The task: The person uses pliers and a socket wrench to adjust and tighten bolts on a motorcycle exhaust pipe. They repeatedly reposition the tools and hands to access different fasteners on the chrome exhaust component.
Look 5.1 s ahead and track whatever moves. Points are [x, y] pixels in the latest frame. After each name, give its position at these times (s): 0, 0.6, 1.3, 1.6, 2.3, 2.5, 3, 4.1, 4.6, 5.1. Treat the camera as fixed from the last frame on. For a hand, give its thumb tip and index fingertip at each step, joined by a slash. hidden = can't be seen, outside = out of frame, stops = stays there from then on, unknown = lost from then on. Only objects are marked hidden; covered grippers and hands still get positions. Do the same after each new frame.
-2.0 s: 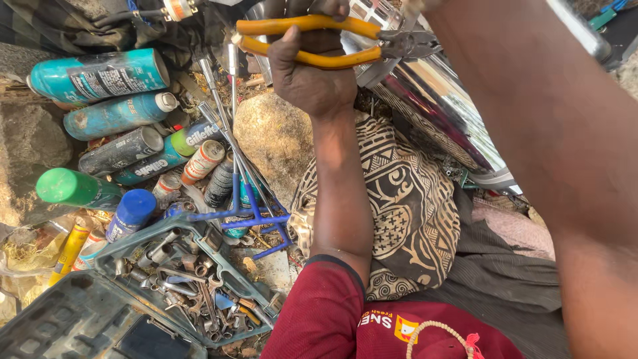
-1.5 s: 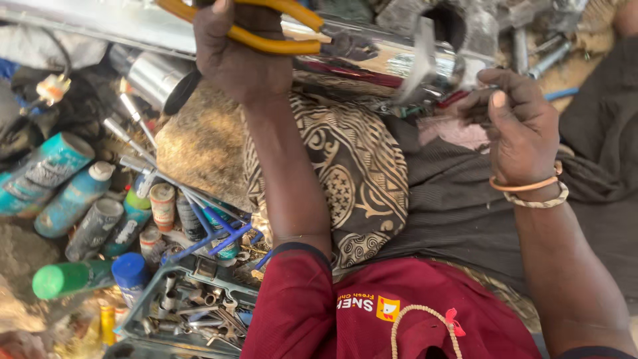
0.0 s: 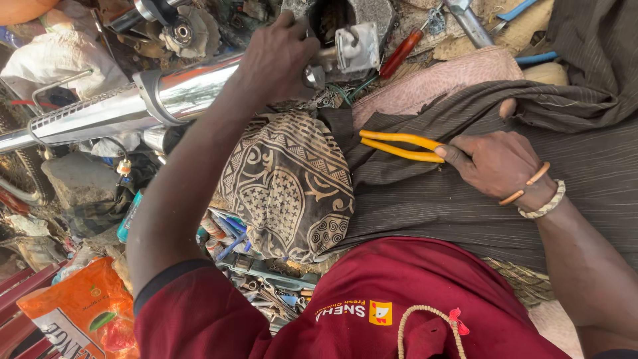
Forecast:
yellow-handled pliers: [424, 149] [383, 158] [362, 129] stops
chrome exhaust pipe: [184, 92] [166, 99] [166, 99] [166, 99] [166, 99] [166, 99] [166, 99] [166, 99] [162, 94] [163, 94]
left hand: [308, 94]/[306, 54] [389, 173]/[393, 135] [349, 101]/[363, 91] [335, 85]/[342, 78] [316, 82]/[331, 80] [317, 82]/[332, 80] [323, 82]/[338, 79] [312, 91]/[303, 79] [277, 65]/[252, 49] [278, 66]/[253, 51]
right hand: [439, 153]/[457, 156] [401, 169]/[415, 164] [368, 92]/[373, 84] [351, 79]/[354, 70] [345, 68]/[346, 62] [342, 67]/[344, 60] [361, 68]/[368, 57] [334, 71]/[336, 63] stops

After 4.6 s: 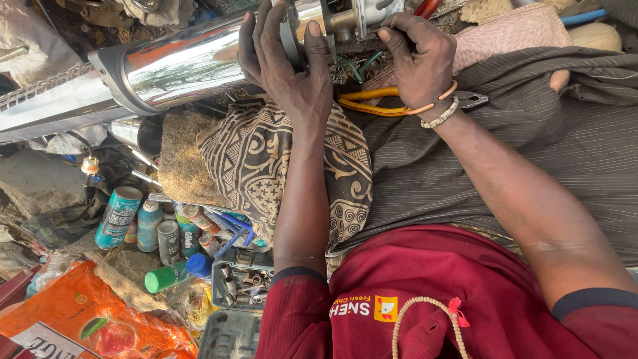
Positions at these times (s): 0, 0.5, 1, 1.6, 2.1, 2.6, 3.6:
left hand: [316, 29]/[284, 8] [316, 31]/[284, 11] [317, 31]/[287, 10] [328, 29]/[295, 5] [365, 44]/[377, 27] [361, 41]/[367, 37] [361, 37]/[368, 27]
right hand: [380, 29]/[387, 22] [380, 33]/[384, 25] [377, 32]/[385, 32] [390, 33]/[398, 25] [411, 52]/[408, 23] outside [448, 11]/[437, 22]

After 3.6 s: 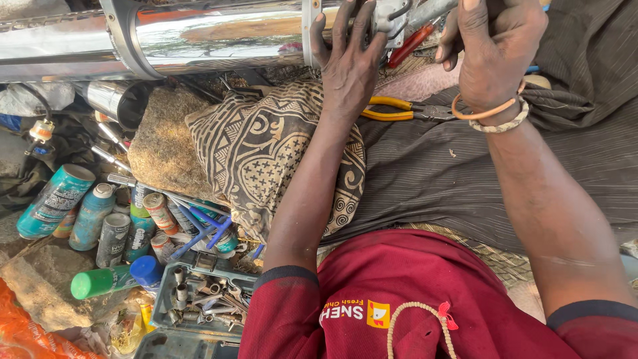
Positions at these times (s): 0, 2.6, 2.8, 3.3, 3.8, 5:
yellow-handled pliers: [405, 110] [405, 110] [405, 110] [405, 110] [384, 120] [333, 43]
chrome exhaust pipe: [164, 38] [156, 27] [158, 38] stops
silver tubular socket wrench: [431, 12] [389, 75] [380, 81] [382, 79] [382, 79] [382, 73]
left hand: [370, 45]/[379, 36] [352, 31]/[343, 33] [357, 106]/[357, 89] [369, 137]/[368, 118] [360, 138]/[355, 106] [352, 54]/[337, 7]
right hand: [469, 0]/[452, 16] [379, 83]/[391, 74] [369, 85]/[383, 66] [384, 69]/[392, 56] [400, 133]/[400, 117] [379, 89]/[381, 79]

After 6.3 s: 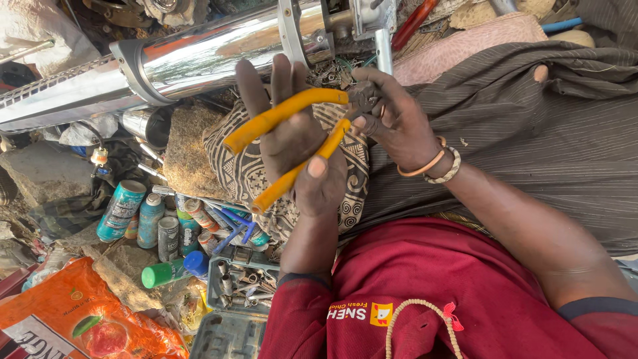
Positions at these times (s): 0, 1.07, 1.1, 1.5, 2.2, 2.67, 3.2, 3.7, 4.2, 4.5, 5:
yellow-handled pliers: [314, 122] [340, 107] [340, 107] [339, 103] [340, 100] [344, 98] [339, 95] [340, 73] [274, 96] [270, 105] [262, 73]
silver tubular socket wrench: [384, 55] [384, 55] [384, 55] [384, 55] [384, 55] [384, 55] [390, 62] [391, 41] [392, 22] [393, 25] [385, 63]
left hand: [313, 159]/[300, 124] [368, 155]/[375, 145] [369, 155]/[376, 146] [368, 151]/[377, 140] [359, 133]/[325, 107] [362, 120]/[352, 96] [351, 108]/[344, 85] [340, 58]/[342, 64] [275, 50]/[281, 66] [330, 58]/[286, 35] [312, 25]/[279, 18]
right hand: [354, 120]/[358, 73] [359, 60]/[344, 50] [359, 60]/[345, 51] [360, 58]/[342, 54] [365, 53]/[349, 54] [377, 62]/[370, 49] [380, 69]/[395, 49] [363, 63]/[402, 10] [383, 40]/outside [394, 38]/outside [376, 9]/outside

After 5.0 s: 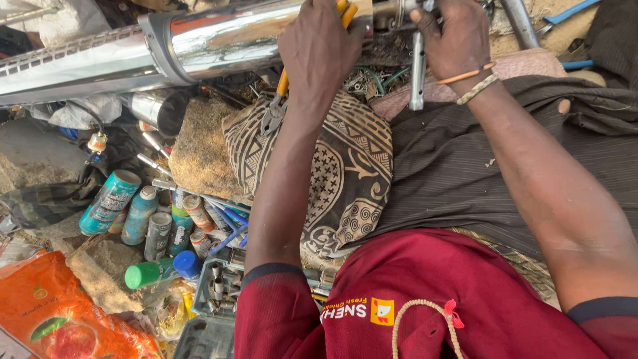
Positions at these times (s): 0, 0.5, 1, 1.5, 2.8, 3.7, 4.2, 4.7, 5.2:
yellow-handled pliers: [294, 68] [292, 54] [263, 61] [280, 57] [245, 124] [226, 108] [266, 74] [313, 88] [346, 91]
chrome exhaust pipe: [199, 44] [202, 47] [193, 67] [199, 50] [199, 57] [184, 69] [195, 41] [199, 47] [205, 48]
silver tubular socket wrench: [418, 68] [447, 91] [434, 114] outside [437, 85] [414, 104] [421, 61] [403, 79] [402, 81]
left hand: [356, 25]/[328, 13] [352, 1]/outside [343, 21]/[321, 12] [350, 16]/[330, 19] [283, 89]/[261, 84] [243, 95]/[230, 87] [302, 60]/[280, 36] [330, 60]/[319, 47] [363, 86]/[355, 66]
right hand: [417, 18]/[430, 4] [428, 56]/[431, 55] [415, 81]/[413, 81] outside [409, 90]/[424, 53] [412, 108]/[408, 82] [403, 77]/[405, 66] [386, 101]/[393, 88] [384, 96]/[391, 83]

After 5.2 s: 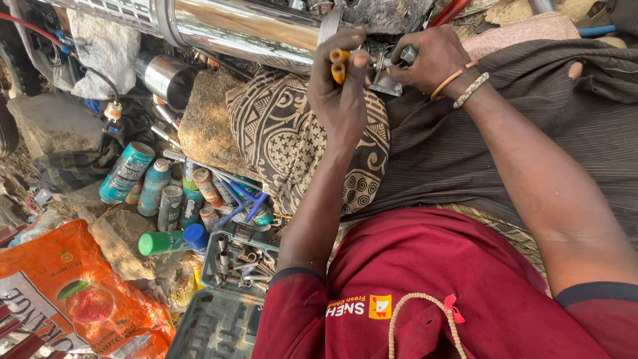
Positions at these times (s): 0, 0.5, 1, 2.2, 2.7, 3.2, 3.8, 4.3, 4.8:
yellow-handled pliers: [344, 64] [353, 81] [353, 82] [390, 53] [394, 30] [413, 10] [416, 4] outside hidden
silver tubular socket wrench: [408, 55] [409, 56] [407, 55] [455, 83] hidden hidden [405, 85] [434, 58] [405, 77]
left hand: [361, 58]/[353, 36] [349, 94]/[358, 80] [345, 105]/[354, 72] [416, 42]/[410, 31] [418, 26]/[411, 3] [439, 16]/outside outside/[424, 5] outside outside
right hand: [388, 72]/[396, 58] [388, 73]/[398, 59] [386, 74]/[396, 61] [429, 78]/[428, 52] [412, 49]/[419, 45] [415, 83]/[418, 78] [394, 97]/[404, 76] [398, 78]/[414, 70] [412, 75]/[410, 68]

